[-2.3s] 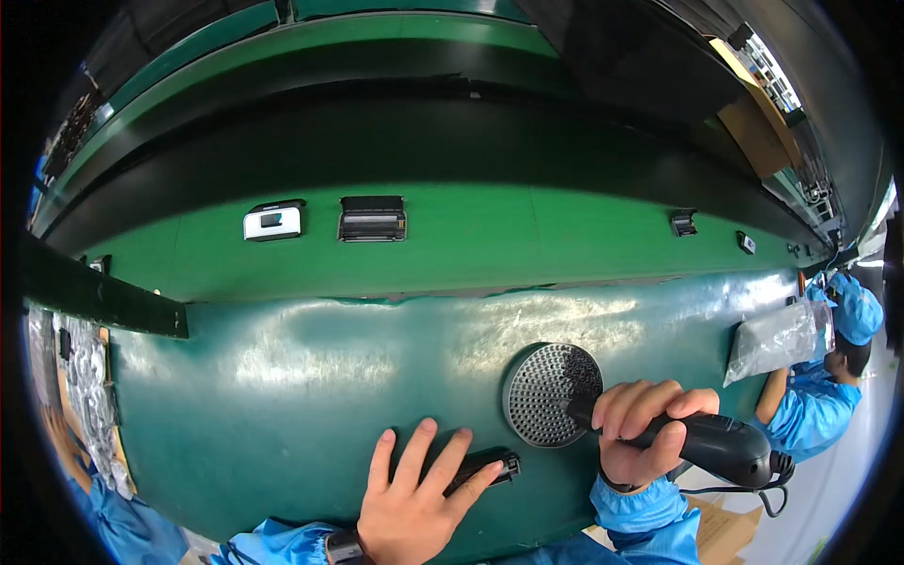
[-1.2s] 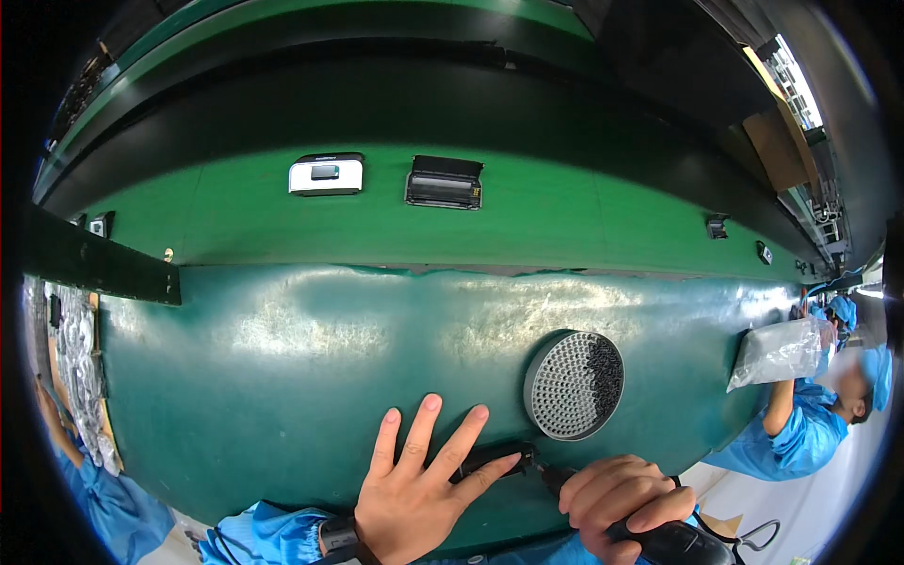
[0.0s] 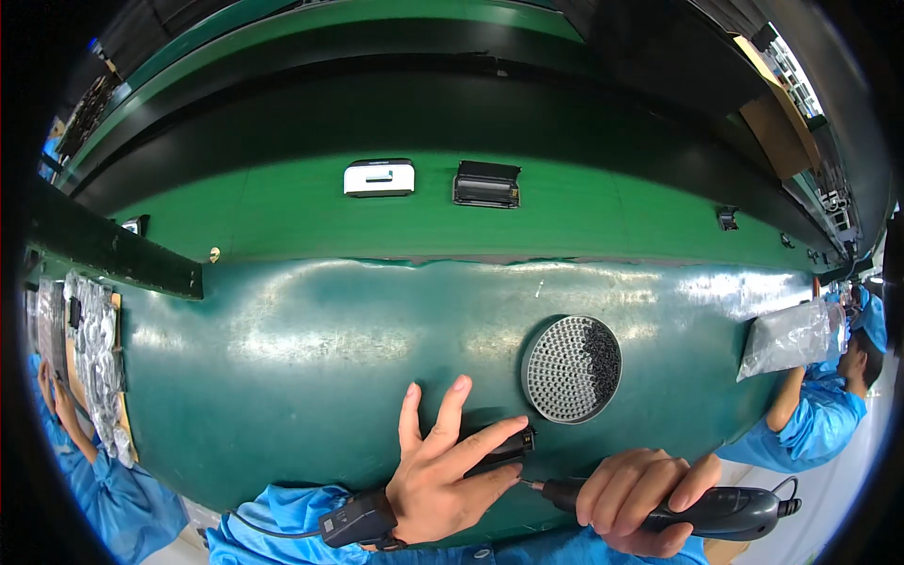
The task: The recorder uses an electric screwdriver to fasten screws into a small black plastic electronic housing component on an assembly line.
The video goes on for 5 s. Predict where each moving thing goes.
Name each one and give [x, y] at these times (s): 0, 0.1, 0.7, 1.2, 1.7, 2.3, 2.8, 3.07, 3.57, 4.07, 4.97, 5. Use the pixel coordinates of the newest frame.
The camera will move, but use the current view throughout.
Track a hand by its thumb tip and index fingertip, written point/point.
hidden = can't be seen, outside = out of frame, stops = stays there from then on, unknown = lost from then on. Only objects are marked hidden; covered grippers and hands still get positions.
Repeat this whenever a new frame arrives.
black electric screwdriver: [675, 508] [673, 507] [647, 512] [624, 516] [614, 505] [622, 529] [715, 463] [712, 458] [697, 463] [629, 498] [685, 508] [699, 500]
black and silver plastic housing: [483, 448] [483, 448] [481, 446] [481, 445] [483, 446] [477, 441] [472, 442] [473, 460] [469, 468] [525, 507] [453, 474] [456, 465]
left hand: [506, 486]/[512, 476] [508, 488]/[513, 478] [511, 481]/[513, 480] [492, 470]/[497, 432] [490, 472]/[501, 435] [491, 460]/[496, 424] [482, 467]/[488, 418] [452, 453]/[483, 427] [432, 459]/[455, 452] [510, 537]/[504, 495] [438, 465]/[431, 446] [434, 451]/[429, 432]

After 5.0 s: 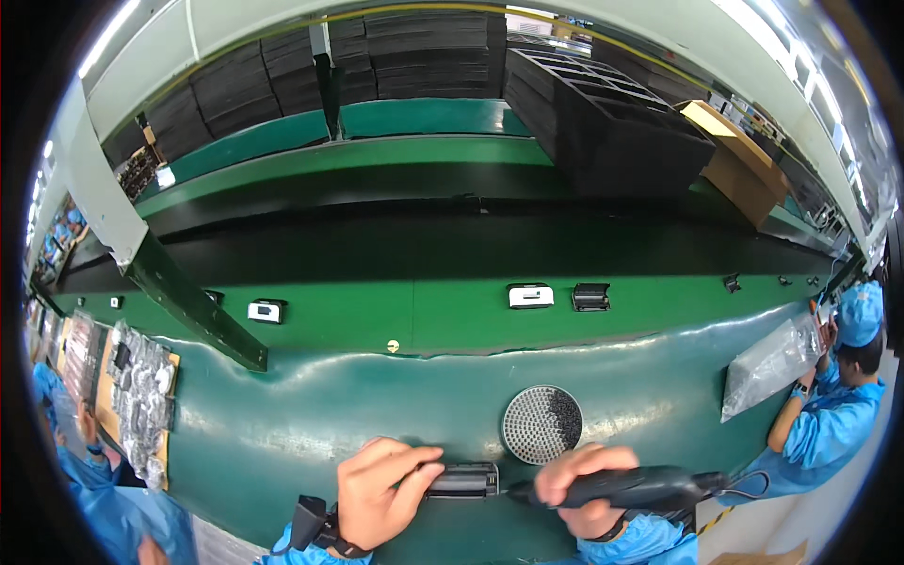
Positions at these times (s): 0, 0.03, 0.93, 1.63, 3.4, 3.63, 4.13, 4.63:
black electric screwdriver: [621, 489] [632, 481] [584, 490] [588, 416] [628, 426] [628, 427] [628, 430] [530, 489]
left hand: [442, 475]/[436, 459] [439, 466]/[436, 452] [459, 489]/[461, 482] [463, 486]/[458, 478] [493, 491]/[493, 476] [493, 492]/[494, 476] [499, 492]/[498, 471] [448, 504]/[454, 475]
right hand: [583, 519]/[577, 465] [622, 506]/[604, 458] [608, 536]/[589, 485] [651, 450]/[596, 388] [700, 421]/[630, 391] [700, 421]/[630, 393] [704, 423]/[631, 399] [529, 517]/[518, 496]

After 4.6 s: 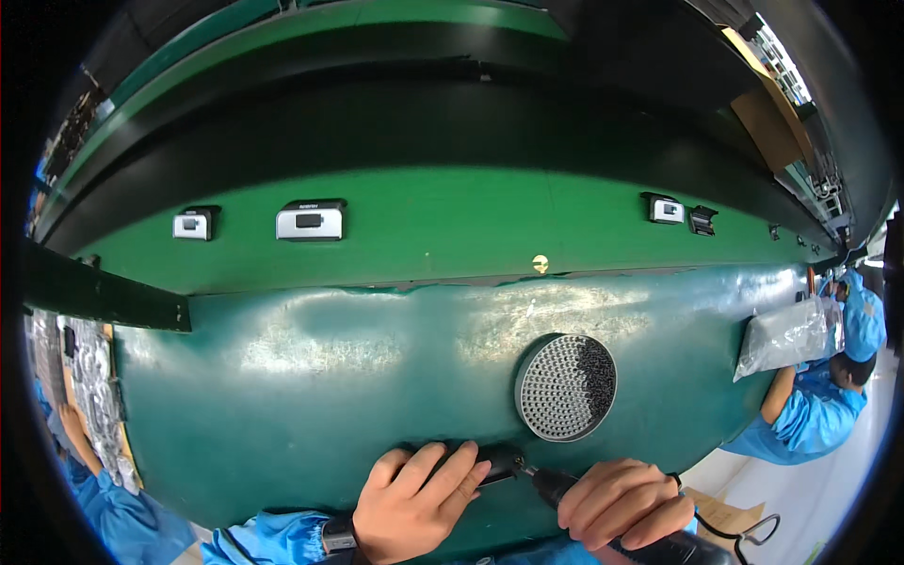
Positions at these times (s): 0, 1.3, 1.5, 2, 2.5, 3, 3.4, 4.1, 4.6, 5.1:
black electric screwdriver: [629, 527] [671, 438] [661, 432] [654, 425] [529, 561] [518, 556] [525, 554] [502, 561] outside [606, 463]
black and silver plastic housing: [473, 466] [476, 457] [471, 457] [469, 457] [466, 457] [459, 461] [457, 464] [444, 467] [437, 472] [426, 478]
left hand: [469, 495]/[480, 465] [471, 481]/[481, 446] [465, 483]/[473, 447] [464, 482]/[470, 446] [455, 490]/[468, 449] [447, 497]/[462, 452] [444, 498]/[457, 455] [432, 504]/[447, 459] [428, 503]/[439, 461] [420, 509]/[426, 458]
right hand: outside/[609, 533] [733, 505]/[680, 406] [721, 503]/[664, 399] [720, 504]/[649, 396] outside outside/[512, 549] outside/[512, 541] outside/[481, 552] outside/[502, 552] [683, 538]/[606, 426]

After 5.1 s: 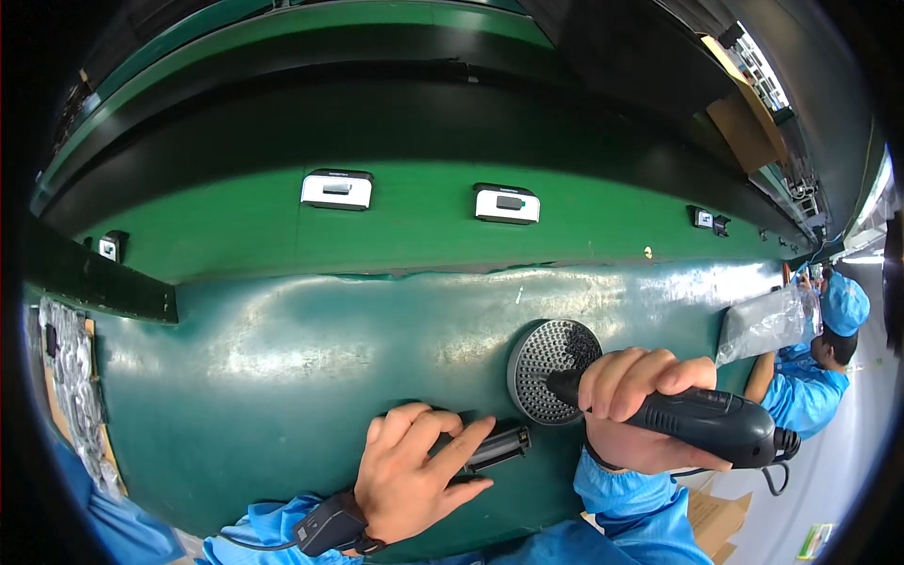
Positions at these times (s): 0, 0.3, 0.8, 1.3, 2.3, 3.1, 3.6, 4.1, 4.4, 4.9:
black electric screwdriver: [671, 412] [666, 403] [633, 511] [561, 542] [661, 454] [599, 508] [584, 520] [654, 494] [657, 312] [646, 302]
black and silver plastic housing: [483, 451] [485, 448] [473, 450] [457, 454] [441, 463] [436, 458] [439, 458] [439, 459] [310, 220] [412, 177]
black and silver plastic housing: [336, 189] [336, 189] [336, 189] [336, 189] [336, 189] [336, 189] [336, 189] [336, 189] [336, 189] [465, 173]
left hand: [475, 484]/[486, 431] [475, 477]/[480, 432] [466, 478]/[475, 438] [452, 490]/[465, 443] [435, 489]/[448, 449] [425, 498]/[451, 466] [434, 491]/[457, 463] [435, 476]/[451, 454] [310, 259]/[309, 232] [468, 187]/[448, 135]
right hand: [732, 474]/[675, 379] [729, 467]/[668, 370] outside/[650, 501] outside/[544, 548] [760, 465]/[700, 428] [646, 523]/[591, 518] [556, 555]/[560, 544] [684, 490]/[618, 487] [711, 307]/[671, 285] [713, 305]/[665, 271]

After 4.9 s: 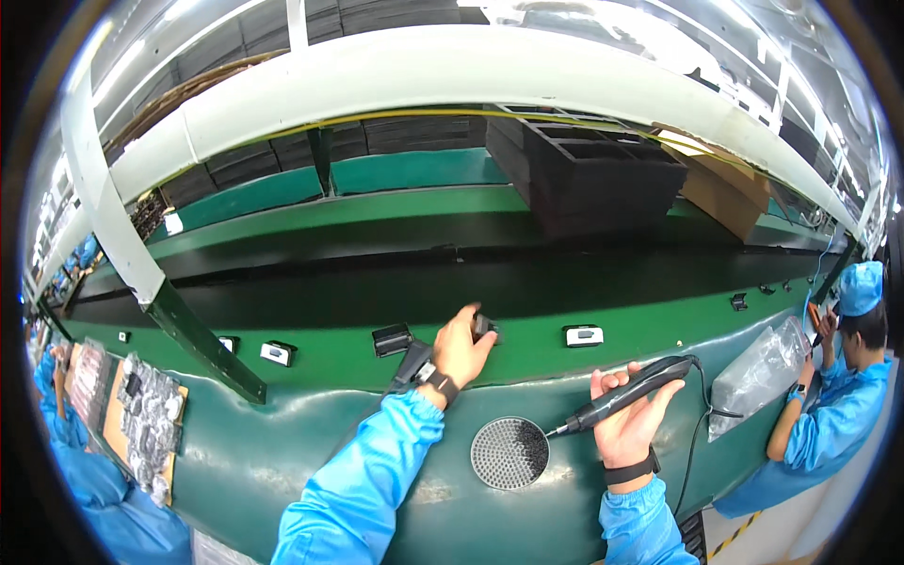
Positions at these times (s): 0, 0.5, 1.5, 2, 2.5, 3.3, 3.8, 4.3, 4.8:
black electric screwdriver: [624, 394] [581, 453] [549, 446] [566, 441] [539, 458] [486, 493] [481, 505] [501, 492] [473, 447]
black and silver plastic housing: [480, 329] [442, 485] [444, 502] [441, 499] [443, 497] [441, 495] [440, 494] [436, 495] [418, 487]
left hand: [488, 338]/[471, 305] [442, 506]/[452, 487] [438, 519]/[452, 500] [435, 520]/[451, 495] [437, 517]/[451, 494] [436, 514]/[448, 491] [434, 513]/[447, 493] [432, 512]/[443, 493] [416, 507]/[421, 476]
right hand: [688, 379]/[635, 366] [654, 467]/[563, 435] [584, 439]/[533, 437] [637, 453]/[548, 419] [551, 463]/[515, 449] [471, 509]/[480, 498] [457, 520]/[469, 508] [500, 493]/[487, 478] [471, 450]/[464, 431]

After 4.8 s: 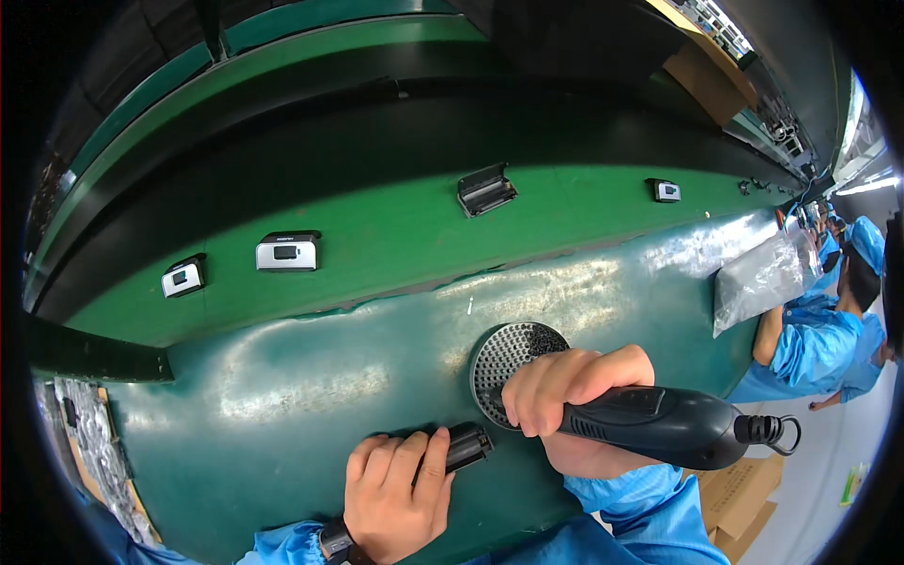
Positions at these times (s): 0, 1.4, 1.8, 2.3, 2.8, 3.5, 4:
black electric screwdriver: [621, 417] [590, 495] [589, 487] [586, 503] [596, 414] [561, 403] [492, 548]
black and silver plastic housing: [445, 451] [441, 445] [446, 443] [448, 441] [437, 452] [429, 454] [425, 456]
left hand: [449, 477]/[448, 435] [446, 470]/[446, 428] [449, 471]/[450, 427] [450, 471]/[451, 427] [443, 476]/[432, 425] [428, 480]/[418, 445] [421, 488]/[415, 450]
right hand: [619, 423]/[587, 386] [548, 513]/[568, 485] [589, 511]/[569, 479] [533, 509]/[521, 487] [631, 396]/[579, 383] [571, 392]/[531, 372] outside/[472, 531]

